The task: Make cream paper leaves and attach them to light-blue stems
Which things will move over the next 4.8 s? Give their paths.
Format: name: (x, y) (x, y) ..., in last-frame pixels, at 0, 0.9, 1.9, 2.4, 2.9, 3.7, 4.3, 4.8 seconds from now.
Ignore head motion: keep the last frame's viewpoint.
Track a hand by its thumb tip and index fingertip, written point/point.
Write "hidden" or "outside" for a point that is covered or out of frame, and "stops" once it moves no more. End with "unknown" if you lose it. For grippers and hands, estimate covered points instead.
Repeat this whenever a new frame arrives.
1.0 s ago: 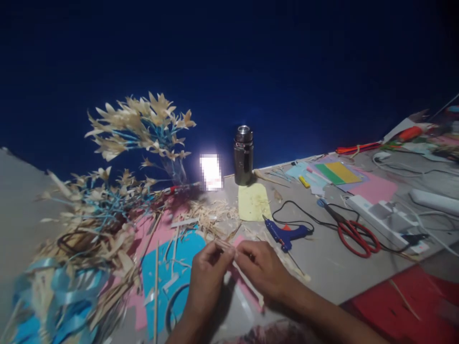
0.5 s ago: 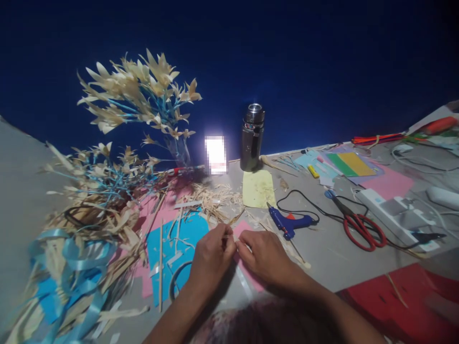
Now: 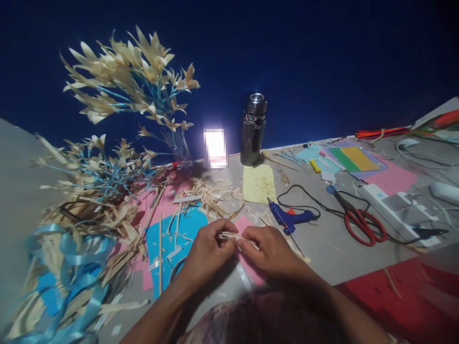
left hand: (234, 243)/(236, 237) (233, 236)/(232, 246) (212, 239)/(215, 246) (223, 229)/(228, 229) unknown
right hand: (241, 241)/(253, 252) (249, 246)/(247, 257) (247, 250)/(239, 246) (235, 231)/(241, 235) (239, 233)/(248, 237) (241, 231)/(246, 234) (242, 234)/(248, 238) (248, 231)/(250, 237)

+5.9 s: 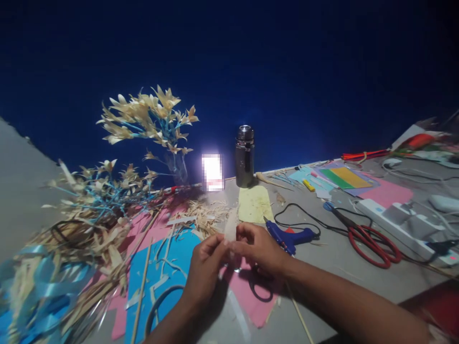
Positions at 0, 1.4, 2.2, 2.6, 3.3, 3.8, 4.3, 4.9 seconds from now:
cream paper strip: (231, 227) (240, 239) (235, 231) (235, 241) (235, 251) (236, 224) (239, 231) (239, 246)
left hand: (232, 241)/(232, 252) (235, 254)/(234, 256) (232, 244)/(228, 247) (235, 246)/(229, 252) (235, 244)/(228, 251) (154, 240)/(147, 243) (238, 240)/(233, 250) (227, 251)/(220, 260)
right hand: (228, 247)/(233, 241) (249, 232)/(243, 233) (243, 226)/(240, 229) (232, 256)/(237, 255) (233, 245)/(243, 249) (248, 209)/(254, 218) (239, 227)/(242, 233) (254, 225)/(259, 220)

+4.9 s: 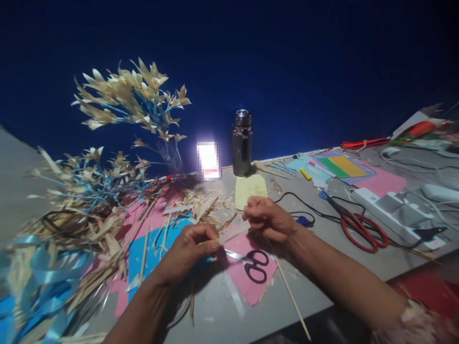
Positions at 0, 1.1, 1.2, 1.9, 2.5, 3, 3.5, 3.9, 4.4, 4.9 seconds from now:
cream paper strip: (233, 236) (233, 240) (233, 237) (233, 228) (231, 244) (229, 246) (228, 233) (227, 238) (230, 234) (230, 224)
left hand: (222, 241)/(215, 249) (228, 247)/(220, 254) (226, 248)/(216, 256) (224, 239)/(215, 248) (230, 250)/(221, 249) (231, 255)/(222, 255) (232, 248)/(230, 246) (238, 244)/(233, 243) (231, 242)/(224, 245) (227, 229)/(221, 237)
right hand: (249, 217)/(254, 211) (237, 240)/(238, 230) (246, 227)/(246, 219) (248, 205)/(241, 214) (229, 243)/(235, 242) (230, 242)/(234, 244) (236, 224)/(243, 230) (228, 233)/(235, 237) (236, 225)/(242, 231) (250, 201)/(241, 213)

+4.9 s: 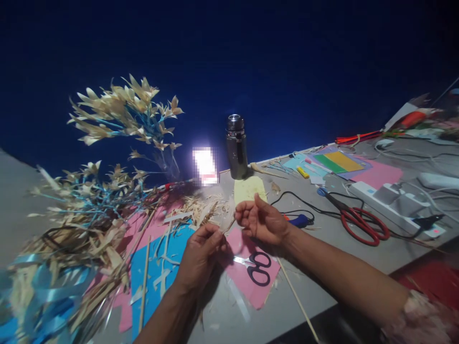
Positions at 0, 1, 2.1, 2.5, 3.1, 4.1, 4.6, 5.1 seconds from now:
cream paper strip: (229, 227) (232, 231) (209, 227) (196, 228) (199, 223) (226, 222) (238, 231) (223, 225)
small black-handled scissors: (252, 266) (252, 266) (245, 261) (251, 250) (242, 262) (261, 220) (262, 221) (270, 217)
left hand: (226, 233)/(221, 241) (223, 233)/(230, 235) (219, 229)/(213, 230) (209, 229)/(200, 233) (218, 219)/(210, 228) (247, 228)/(237, 228) (241, 226)/(241, 230) (224, 217)/(221, 223)
right hand: (246, 203)/(240, 216) (235, 217)/(244, 225) (251, 269)/(259, 263) (264, 266)/(264, 268) (239, 293)/(243, 295) (241, 247)/(245, 234) (242, 246)/(248, 233) (246, 237)/(250, 234)

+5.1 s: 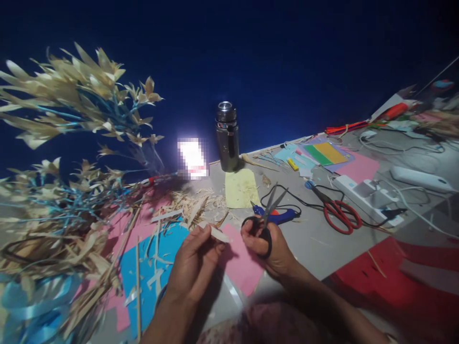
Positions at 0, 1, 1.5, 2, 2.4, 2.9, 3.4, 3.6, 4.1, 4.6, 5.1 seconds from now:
cream paper strip: (217, 233) (230, 240) (238, 259) (220, 228) (222, 235) (221, 236) (222, 253) (225, 248) (232, 236) (238, 225) (239, 251)
small black-handled scissors: (263, 221) (258, 236) (261, 234) (240, 261) (238, 260) (240, 261) (243, 261) (257, 243) (265, 237) (261, 216) (252, 223)
left hand: (217, 226)/(215, 231) (245, 245)/(238, 252) (227, 255)/(225, 258) (213, 235)/(210, 242) (214, 240)/(209, 249) (213, 239)/(208, 246) (220, 250)/(217, 261) (219, 242)/(222, 251) (225, 219)/(227, 225) (239, 228)/(233, 238) (243, 253)/(236, 259)
right hand: (240, 244)/(243, 237) (234, 257)/(242, 244) (247, 264)/(248, 250) (236, 293)/(240, 275) (233, 288)/(243, 281) (229, 288)/(245, 280) (230, 282)/(248, 279) (245, 264)/(261, 266) (253, 256)/(265, 258) (245, 234)/(247, 224) (241, 248)/(243, 241)

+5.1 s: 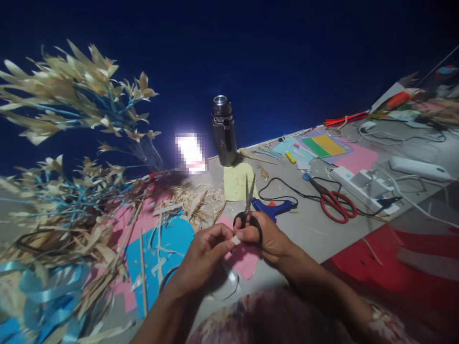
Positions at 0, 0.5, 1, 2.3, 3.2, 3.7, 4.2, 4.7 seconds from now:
cream paper strip: (235, 240) (230, 242) (232, 242) (207, 230) (208, 227) (227, 235) (212, 223) (214, 221)
small black-handled scissors: (247, 214) (250, 213) (251, 224) (232, 235) (236, 231) (244, 211) (230, 246) (232, 245)
left hand: (239, 241)/(232, 247) (230, 245)/(228, 252) (226, 236)/(234, 249) (205, 218)/(202, 227) (211, 223)/(206, 232) (228, 233)/(224, 242) (216, 226)/(212, 236) (217, 225)/(215, 237)
right hand: (236, 236)/(239, 231) (239, 236)/(239, 231) (235, 239)/(235, 230) (220, 254)/(226, 252) (222, 249)/(231, 253) (226, 228)/(230, 221) (221, 268)/(232, 271) (225, 267)/(235, 270)

